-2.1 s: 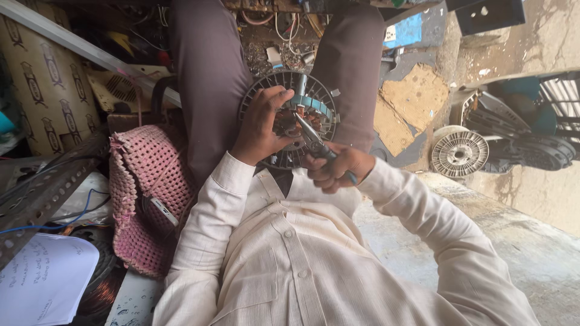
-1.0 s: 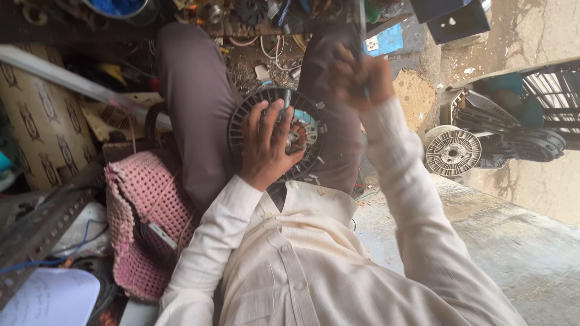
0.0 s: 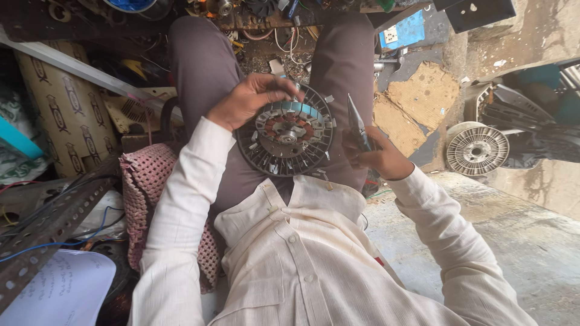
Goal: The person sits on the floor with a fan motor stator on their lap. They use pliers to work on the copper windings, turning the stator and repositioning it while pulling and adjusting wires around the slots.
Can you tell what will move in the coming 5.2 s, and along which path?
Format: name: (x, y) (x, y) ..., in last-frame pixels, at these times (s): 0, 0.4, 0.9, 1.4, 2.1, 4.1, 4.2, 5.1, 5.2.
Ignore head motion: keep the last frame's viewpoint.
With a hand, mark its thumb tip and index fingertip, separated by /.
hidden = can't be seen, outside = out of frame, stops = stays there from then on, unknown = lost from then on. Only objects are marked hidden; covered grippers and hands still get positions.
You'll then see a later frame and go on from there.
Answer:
fan motor stator with copper windings: (288, 128) (287, 127) (287, 128) (288, 127) (289, 129) (292, 140) (292, 142) (293, 134) (293, 134)
long-nose pliers: (361, 133) (354, 116) (333, 106) (329, 113) (336, 111) hidden hidden hidden hidden
left hand: (285, 99)/(293, 97) (289, 98)/(294, 89) (289, 107)/(300, 101) (295, 100)/(300, 97) (291, 105)/(299, 96) (269, 103)/(276, 100) (266, 107)/(274, 104) (288, 135)/(278, 113) (293, 133)/(281, 109)
right hand: (359, 162)/(360, 149) (346, 142)/(344, 123) (325, 123)/(324, 114) (316, 120)/(321, 117) (326, 123)/(326, 118) unknown

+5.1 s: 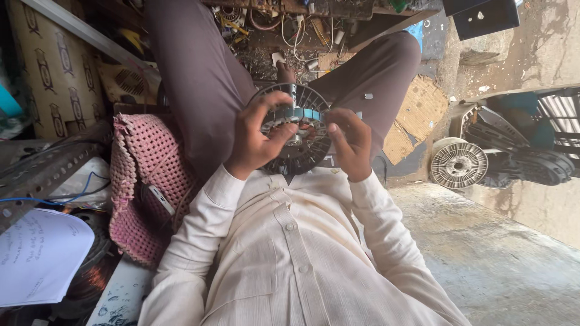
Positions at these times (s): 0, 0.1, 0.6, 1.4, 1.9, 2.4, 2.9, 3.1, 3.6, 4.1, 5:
fan motor stator with copper windings: (295, 120) (295, 120) (290, 130) (292, 136) (293, 133) (295, 134) (297, 130) (293, 135) (288, 130) stops
left hand: (290, 120)/(283, 97) (295, 118)/(286, 92) (287, 105)/(297, 92) (304, 116)/(316, 94) (298, 94)/(302, 82) (299, 121)/(306, 107) (294, 142)/(295, 110) (284, 138)/(284, 119) (249, 124)/(251, 99) (283, 119)/(288, 109) (294, 107)/(306, 89)
right hand: (328, 125)/(327, 116) (327, 128)/(328, 117) (299, 126)/(304, 110) (302, 130)/(310, 119) (304, 131)/(326, 118) (324, 136)/(331, 123) (345, 138)/(346, 129) (324, 145)/(329, 134) (324, 137)/(328, 125) (309, 136)/(314, 122) (304, 132)/(313, 109)

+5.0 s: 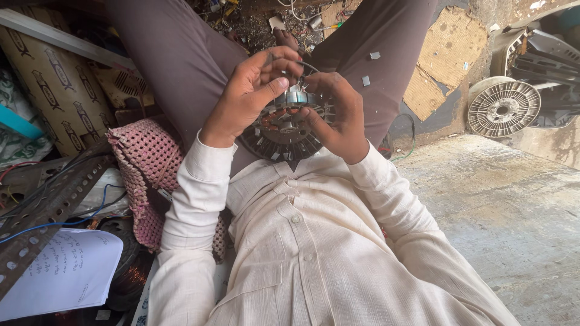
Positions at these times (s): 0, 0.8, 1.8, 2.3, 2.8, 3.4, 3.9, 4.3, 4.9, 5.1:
left hand: (289, 85)/(298, 63) (273, 96)/(285, 86) (287, 85)/(298, 67) (300, 92)/(307, 70) (288, 54)/(292, 40) (293, 96)/(308, 76) (285, 96)/(292, 78) (286, 93)/(295, 73) (296, 104)/(309, 83) (294, 107)/(302, 90)
right hand: (305, 111)/(311, 83) (304, 111)/(309, 92) (309, 111)/(313, 93) (299, 108)/(305, 93) (309, 112)/(314, 89) (299, 108)/(310, 91) (298, 110)/(310, 94) (298, 108)/(313, 94) (300, 119)/(317, 100) (298, 122)/(314, 102)

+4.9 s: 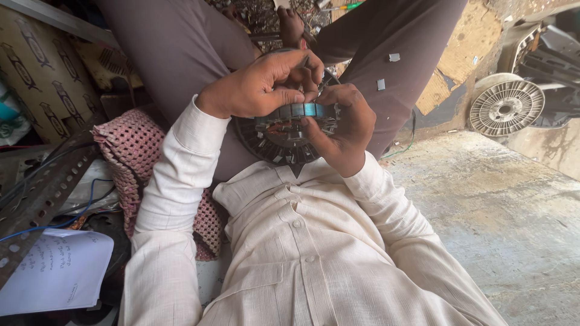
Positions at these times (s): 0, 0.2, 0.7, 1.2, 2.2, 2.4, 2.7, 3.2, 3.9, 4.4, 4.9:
fan motor stator with copper windings: (294, 116) (294, 118) (293, 134) (294, 131) (291, 118) (289, 115) (289, 115) (293, 112) (294, 112) (295, 111) (300, 124)
left hand: (302, 103)/(318, 80) (299, 106)/(311, 89) (313, 136)/(320, 119) (304, 113)/(320, 98) (311, 101)/(326, 85) (299, 50)/(305, 39) (269, 51)/(274, 28) (287, 103)/(293, 95) (276, 121)/(268, 103) (266, 113)/(264, 88) (320, 152)/(295, 108)
right hand: (306, 119)/(326, 101) (303, 123)/(323, 104) (319, 158)/(337, 129) (329, 156)/(340, 136) (326, 122)/(344, 93) (361, 133)/(356, 131) (381, 102)/(377, 96) (386, 49)/(380, 55) (319, 117)/(320, 99) (325, 115)/(325, 92) (340, 119)/(334, 105)

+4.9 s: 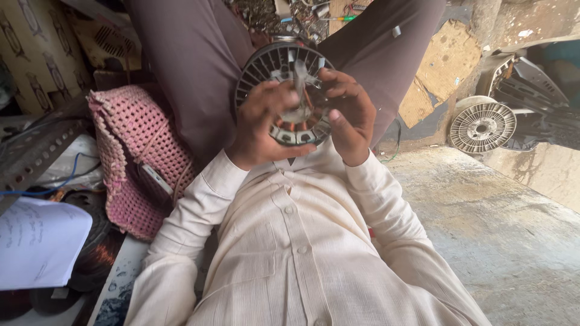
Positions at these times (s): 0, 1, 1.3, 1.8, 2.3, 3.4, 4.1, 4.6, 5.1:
fan motor stator with copper windings: (295, 116) (293, 110) (290, 106) (294, 107) (294, 109) (291, 104) (293, 102) (290, 97) (289, 93)
left hand: (313, 145)/(293, 97) (303, 146)/(292, 81) (307, 142)/(289, 81) (286, 117)/(289, 86) (300, 92)/(299, 88) (263, 66)/(262, 39) (282, 87)/(276, 40) (291, 95)/(282, 52) (299, 108)/(291, 52)
right hand: (335, 113)/(330, 100) (320, 109)/(318, 105) (348, 133)/(344, 125) (393, 28)/(402, 3) (340, 83)/(340, 73) (366, 72)/(347, 39) outside outside outside

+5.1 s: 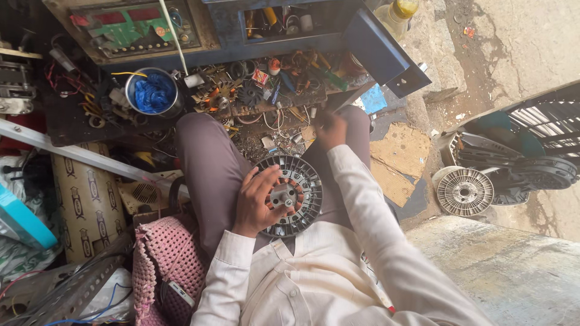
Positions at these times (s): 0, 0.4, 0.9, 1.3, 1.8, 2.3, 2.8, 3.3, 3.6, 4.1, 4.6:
fan motor stator with copper windings: (283, 197) (284, 202) (287, 211) (286, 208) (285, 204) (284, 192) (284, 192) (289, 189) stops
scissors with blue handle: hidden hidden hidden hidden (324, 93) (330, 172) (332, 214) (351, 215) (341, 213) (340, 203) (343, 208)
left hand: (292, 206)/(278, 169) (295, 215)/(275, 172) (299, 223)/(283, 190) (300, 218)/(284, 187) (299, 217)/(282, 185) (306, 200)/(284, 174) (322, 212)/(310, 193) (307, 202)/(300, 167) (313, 198)/(303, 170) (316, 192)/(306, 161) (321, 194)/(309, 166)
right hand: (315, 105)/(319, 98) (308, 112)/(312, 102) (295, 106)/(299, 93) (319, 84)/(318, 85) (340, 101)/(330, 102) (357, 173)/(349, 173) (342, 224)/(330, 215) (360, 218)/(350, 223) (346, 211)/(342, 223) (345, 206)/(358, 206) (345, 213)/(355, 211)

